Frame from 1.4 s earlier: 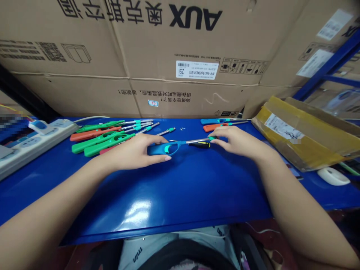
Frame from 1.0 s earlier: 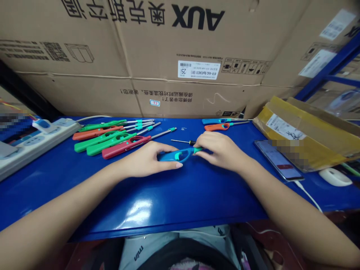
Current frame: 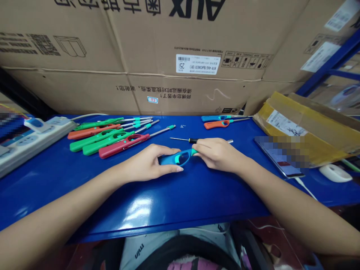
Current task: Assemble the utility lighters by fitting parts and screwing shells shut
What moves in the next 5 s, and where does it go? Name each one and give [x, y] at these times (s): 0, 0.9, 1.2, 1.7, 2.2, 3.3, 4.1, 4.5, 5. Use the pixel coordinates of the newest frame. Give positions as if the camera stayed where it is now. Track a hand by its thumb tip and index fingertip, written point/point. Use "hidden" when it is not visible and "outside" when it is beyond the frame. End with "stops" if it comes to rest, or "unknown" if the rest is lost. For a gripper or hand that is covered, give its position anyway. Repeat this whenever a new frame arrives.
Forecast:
blue utility lighter: [180, 157] [179, 153] [186, 141] [194, 132] [216, 119] stops
black and yellow screwdriver: [191, 140] [191, 140] [191, 140] [191, 140] [191, 140] [209, 138] [205, 138] stops
red lighter shell cover half: [123, 146] [123, 146] [123, 146] [123, 146] [140, 140] hidden [183, 166] [181, 156] [179, 152]
red lighter shell base half: hidden hidden hidden hidden hidden hidden [183, 170] [176, 171] [177, 170]
gas tank with metal nozzle tube: [162, 131] [162, 131] [162, 131] [162, 131] [162, 131] hidden [212, 162] [190, 170] [190, 170]
left hand: [184, 170]/[183, 164] [184, 155]/[185, 148] [185, 149]/[187, 146] [176, 155]/[176, 139] [138, 141]/[135, 135] unknown
right hand: [196, 152]/[195, 154] [186, 157]/[180, 150] [193, 148]/[183, 147] [202, 132]/[197, 128] [218, 124]/[215, 118] [213, 142]/[212, 141] [211, 139]/[207, 138] [194, 162]/[198, 162] [191, 158]/[188, 156]

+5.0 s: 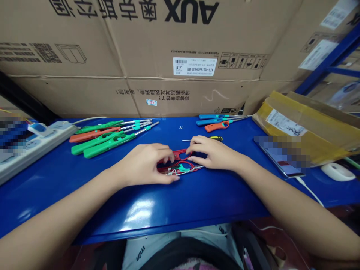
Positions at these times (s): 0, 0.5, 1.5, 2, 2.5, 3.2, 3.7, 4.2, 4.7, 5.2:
red lighter shell cover half: [178, 154] [180, 153] [178, 151] [180, 149] [180, 149] [180, 149] [180, 149] [178, 149] stops
red lighter shell base half: [175, 171] [180, 176] [183, 172] [185, 168] [185, 168] [183, 166] [187, 173] stops
gas tank with metal nozzle tube: [190, 171] [188, 178] [193, 172] [189, 157] [189, 159] [186, 161] stops
teal plastic trigger: [183, 168] [183, 168] [183, 168] [183, 168] [183, 168] [192, 163] [195, 156] [193, 153] stops
left hand: [177, 174]/[172, 164] [184, 184]/[184, 171] [178, 160]/[178, 155] [181, 173]/[178, 169] [176, 159]/[180, 154] [179, 173]/[173, 167] [178, 171]/[175, 172] [166, 158]/[164, 155] [163, 163]/[164, 160] [172, 168]/[172, 166]
right hand: [190, 159]/[187, 157] [194, 172]/[198, 173] [217, 171]/[220, 168] [207, 159]/[211, 157] [207, 157]/[211, 155] [199, 167]/[201, 170] [200, 157]/[202, 158] [202, 147]/[206, 149] [209, 160]/[213, 160] [197, 155]/[202, 156]

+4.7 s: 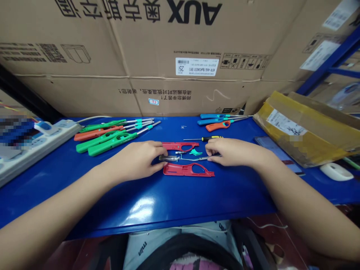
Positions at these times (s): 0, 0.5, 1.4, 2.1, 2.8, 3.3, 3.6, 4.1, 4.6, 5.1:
gas tank with metal nozzle tube: [190, 159] [188, 160] [189, 158] [194, 163] [194, 169] stops
teal plastic trigger: [196, 153] [196, 153] [196, 153] [196, 153] [196, 153] [196, 153] [196, 153] [201, 156] stops
left hand: [166, 161]/[167, 158] [175, 166]/[174, 164] [176, 167]/[178, 162] [177, 168]/[178, 167] [176, 172]/[180, 172] [173, 169]/[181, 169] [171, 170]/[180, 166] [179, 179]/[183, 166] [178, 175]/[183, 167] [179, 176]/[184, 168]
right hand: [211, 159]/[215, 159] [199, 154]/[204, 155] [199, 156]/[202, 158] [219, 164]/[221, 165] [216, 168]/[218, 167] [203, 162]/[212, 163] [200, 152]/[202, 152] [207, 163]/[216, 164] [215, 169]/[218, 170] [216, 168]/[218, 170]

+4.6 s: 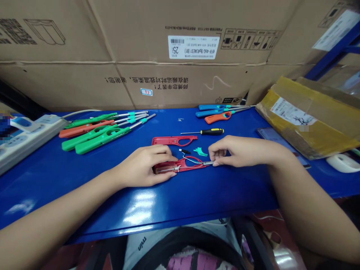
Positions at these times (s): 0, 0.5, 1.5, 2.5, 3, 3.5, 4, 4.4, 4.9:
red lighter shell base half: [181, 166] [181, 166] [181, 166] [185, 166] [185, 166] [185, 169] [186, 167] [187, 166] [190, 166]
small black piezo igniter: [185, 151] [185, 151] [185, 151] [188, 153] [188, 158] [188, 163] [187, 162] hidden hidden
left hand: [174, 172]/[179, 163] [174, 174]/[180, 165] [175, 172]/[180, 164] [182, 153]/[187, 152] [182, 159]/[184, 158] [183, 167]/[187, 165] [184, 174]/[187, 166] [184, 173]/[189, 163] [179, 177]/[189, 160]
right hand: [214, 165]/[217, 166] [215, 163]/[218, 166] [203, 166]/[213, 166] [200, 155]/[199, 149] [201, 156]/[200, 150] [201, 155]/[199, 150] [201, 154]/[200, 149] [198, 153]/[196, 148] [191, 160]/[192, 159]

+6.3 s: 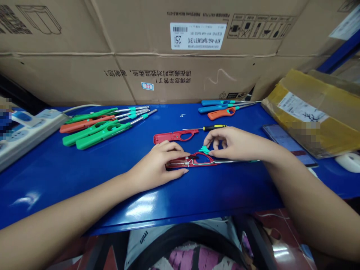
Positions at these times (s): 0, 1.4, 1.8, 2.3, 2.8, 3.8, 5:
teal plastic trigger: [204, 151] [200, 159] [202, 161] [202, 160] [201, 159] [201, 159] [198, 159]
right hand: [211, 154]/[206, 148] [202, 162]/[201, 161] [200, 159]/[202, 162] [198, 159]/[202, 162] [197, 157]/[201, 160] [199, 156]/[201, 160] [195, 155]/[196, 159]

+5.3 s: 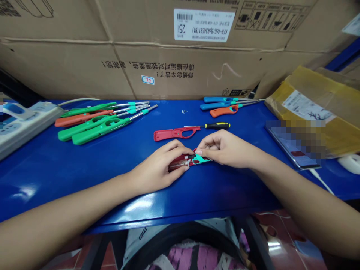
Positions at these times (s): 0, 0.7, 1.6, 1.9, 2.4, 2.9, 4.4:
red lighter shell base half: [189, 160] [185, 156] [186, 156] [185, 154] [183, 150] [183, 149] [185, 149]
gas tank with metal nozzle tube: [193, 163] [191, 158] [191, 160] [191, 160] [192, 155] [190, 154] [191, 152]
teal plastic trigger: [200, 158] [194, 152] [193, 154] [193, 153] [192, 149] [190, 147] [190, 144]
left hand: [186, 166]/[195, 155] [186, 162]/[192, 147] [186, 165]/[195, 149] [187, 158]/[195, 150] [186, 155]/[184, 144] [183, 152]/[187, 148] [186, 147]/[184, 144]
right hand: [193, 157]/[198, 159] [195, 146]/[191, 143] [197, 157]/[191, 151] [198, 158]/[191, 151] [197, 154]/[195, 151] [195, 152]/[191, 152] [195, 143]/[197, 147]

